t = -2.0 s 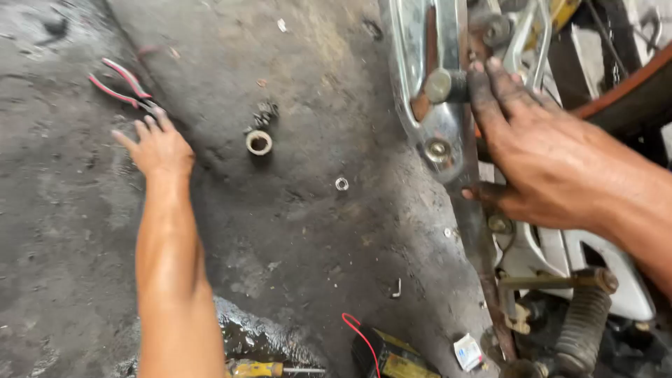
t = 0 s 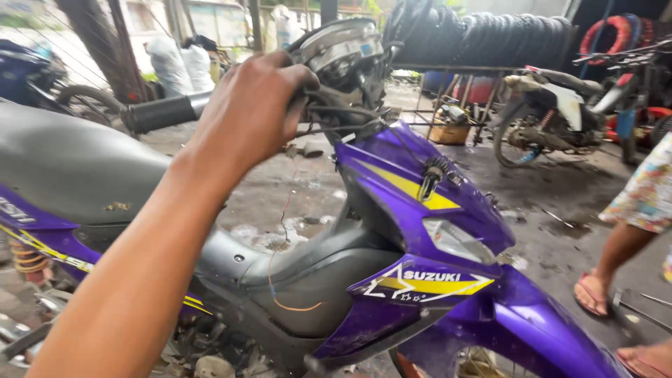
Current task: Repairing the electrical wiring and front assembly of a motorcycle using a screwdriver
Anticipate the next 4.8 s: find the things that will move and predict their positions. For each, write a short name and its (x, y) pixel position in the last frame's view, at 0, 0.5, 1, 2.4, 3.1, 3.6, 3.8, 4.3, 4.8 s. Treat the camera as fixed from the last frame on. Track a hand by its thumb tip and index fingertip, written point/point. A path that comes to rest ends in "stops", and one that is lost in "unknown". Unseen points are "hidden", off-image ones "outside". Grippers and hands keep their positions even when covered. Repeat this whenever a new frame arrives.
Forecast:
red and black pliers: hidden hidden hidden (367, 98) (359, 95) (375, 94) (368, 85) (359, 78) (367, 72)
left hand: (304, 107)/(313, 88) (314, 109)/(307, 91) (321, 83)/(318, 84) (300, 84)/(300, 87) (302, 83)/(299, 80) (310, 76)/(322, 54) (323, 78)/(323, 66) (337, 114)/(335, 103) (352, 60)/(355, 63)

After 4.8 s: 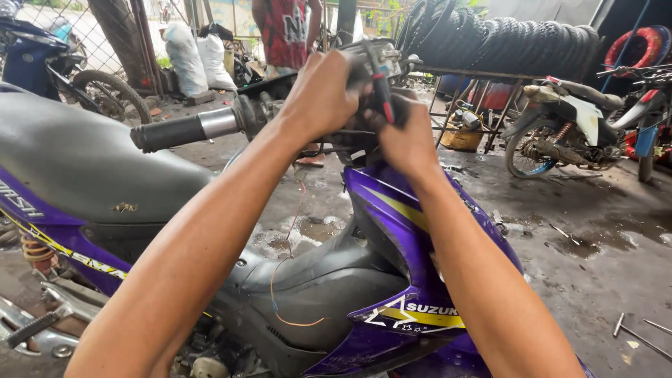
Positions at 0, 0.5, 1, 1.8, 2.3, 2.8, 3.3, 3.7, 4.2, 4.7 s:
red and black pliers: (379, 86) (410, 87) (409, 98) (428, 107) (410, 145) (411, 143) (410, 146) (418, 148) (411, 137) (406, 137)
left hand: (364, 83)/(367, 87) (357, 214)/(349, 191) (369, 125)/(359, 114) (363, 120)/(372, 111) (355, 120)/(373, 127) (356, 123)/(363, 116) (370, 126)/(365, 125) (397, 135)/(365, 119) (372, 120)/(369, 117) (373, 122)/(364, 108)
right hand: (369, 113)/(366, 104) (394, 113)/(386, 106) (390, 121)/(389, 110) (436, 143)/(428, 140) (430, 174)/(432, 154) (422, 173)/(426, 160) (435, 178)/(429, 176) (428, 168)/(431, 176) (415, 158)/(421, 164) (432, 168)/(427, 160)

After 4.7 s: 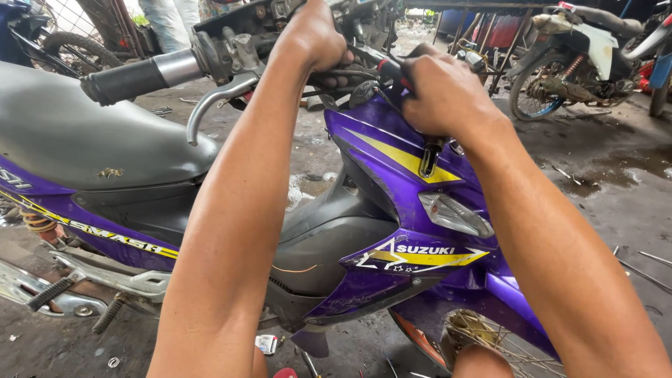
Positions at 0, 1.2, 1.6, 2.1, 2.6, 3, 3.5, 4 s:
red and black pliers: (387, 69) (439, 51) (410, 66) (427, 69) (416, 79) (403, 72) (402, 75) (407, 77)
left hand: (352, 55)/(340, 40) outside/(363, 21) (328, 56)/(335, 35) (353, 50)/(344, 27) (359, 69)/(359, 50) (360, 72)/(356, 54) (373, 62)/(362, 53) (380, 58)/(355, 49)
right hand: (417, 103)/(411, 94) (464, 95)/(451, 74) (438, 106)/(435, 95) (449, 107)/(441, 99) (438, 108)/(437, 113) (421, 104)/(424, 100) (411, 100)/(417, 91) (412, 100)/(412, 107)

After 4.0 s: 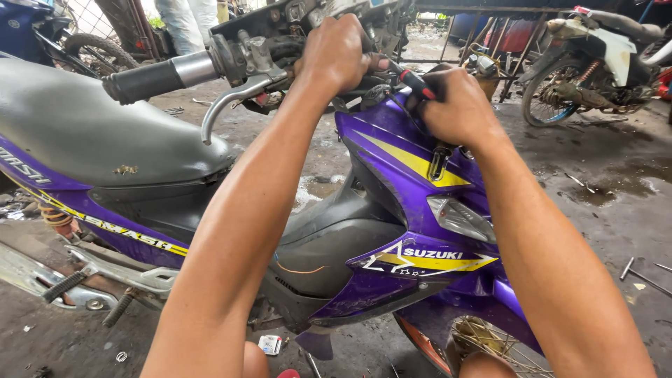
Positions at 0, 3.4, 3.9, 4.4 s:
test bulb with blue and white leads: hidden (367, 272) (340, 120) (319, 108)
left hand: (384, 61)/(359, 52) (349, 273)/(371, 255) (273, 86)/(285, 91) (254, 43)/(259, 48)
right hand: (415, 103)/(416, 110) (378, 281)/(377, 238) (361, 74)/(374, 39) (357, 82)/(353, 73)

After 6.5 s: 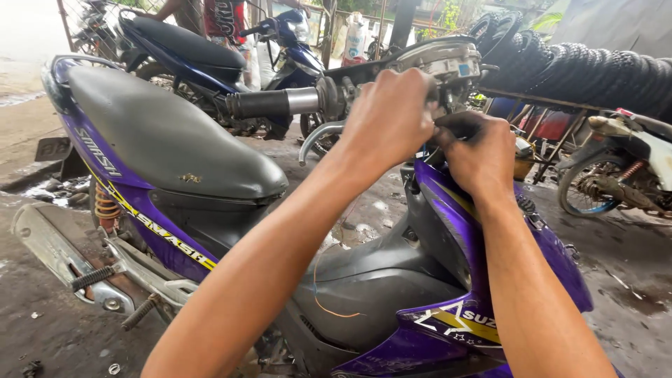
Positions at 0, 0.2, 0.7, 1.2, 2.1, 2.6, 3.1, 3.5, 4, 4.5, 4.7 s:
test bulb with blue and white leads: (428, 153) (409, 163) (404, 162) (410, 160) (408, 159) (406, 161) (411, 158) (486, 179) (494, 351) (562, 352) (580, 365)
thin orange wire: (317, 257) (317, 257) (317, 257) (317, 257) (317, 257) (317, 257) (317, 257) (317, 257) (335, 260) (357, 199) (392, 210)
left hand: (428, 116)/(426, 112) (378, 101)/(380, 104) (368, 97)/(369, 90) (368, 94)/(365, 83) (365, 94)/(362, 87) (365, 95)/(364, 88) (367, 95)/(369, 90) (373, 182)/(364, 167) (367, 316)/(368, 301) (427, 306)/(423, 303) (469, 277)/(474, 270)
right hand: (440, 128)/(437, 122) (443, 135)/(440, 129) (440, 136)/(438, 130) (448, 130)/(445, 128) (442, 126)/(441, 125) (435, 128)/(432, 123) (448, 123)/(446, 117) (508, 110)/(507, 107) (461, 341)/(440, 336) (475, 298)/(474, 282) (475, 265)/(460, 235)

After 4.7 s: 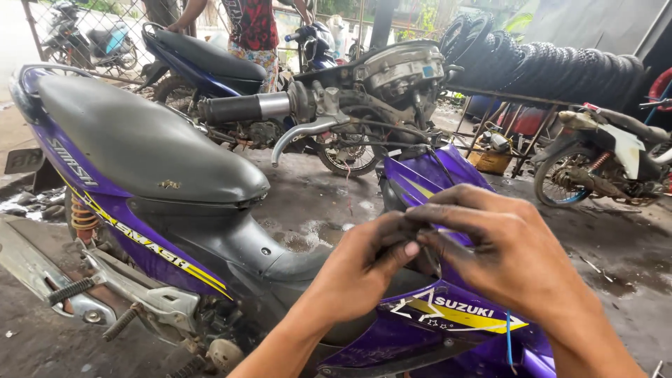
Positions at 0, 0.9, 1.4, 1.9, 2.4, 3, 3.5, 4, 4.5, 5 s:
test bulb with blue and white leads: (506, 313) (451, 180) (443, 190) (442, 190) (445, 179) (455, 184) (460, 185) hidden hidden hidden
thin orange wire: (352, 194) (358, 212) (360, 215) (360, 215) (360, 216) (358, 215) (357, 214) hidden hidden hidden
left hand: (420, 249)/(425, 243) (380, 110)/(380, 120) (369, 105)/(377, 115) (373, 110)/(381, 113) (385, 115)/(385, 106) (387, 117)/(391, 116) (390, 120)/(395, 116) (392, 128)/(402, 121) (392, 135)/(400, 119) (393, 139)/(397, 121)
right hand: (423, 238)/(410, 212) (436, 113)/(433, 103) (431, 126)/(426, 120) (423, 121)/(421, 110) (404, 122)/(408, 120) (426, 121)/(414, 108) (418, 138)/(414, 124) (416, 132)/(421, 134) (421, 137)/(421, 116) (417, 143)/(419, 124)

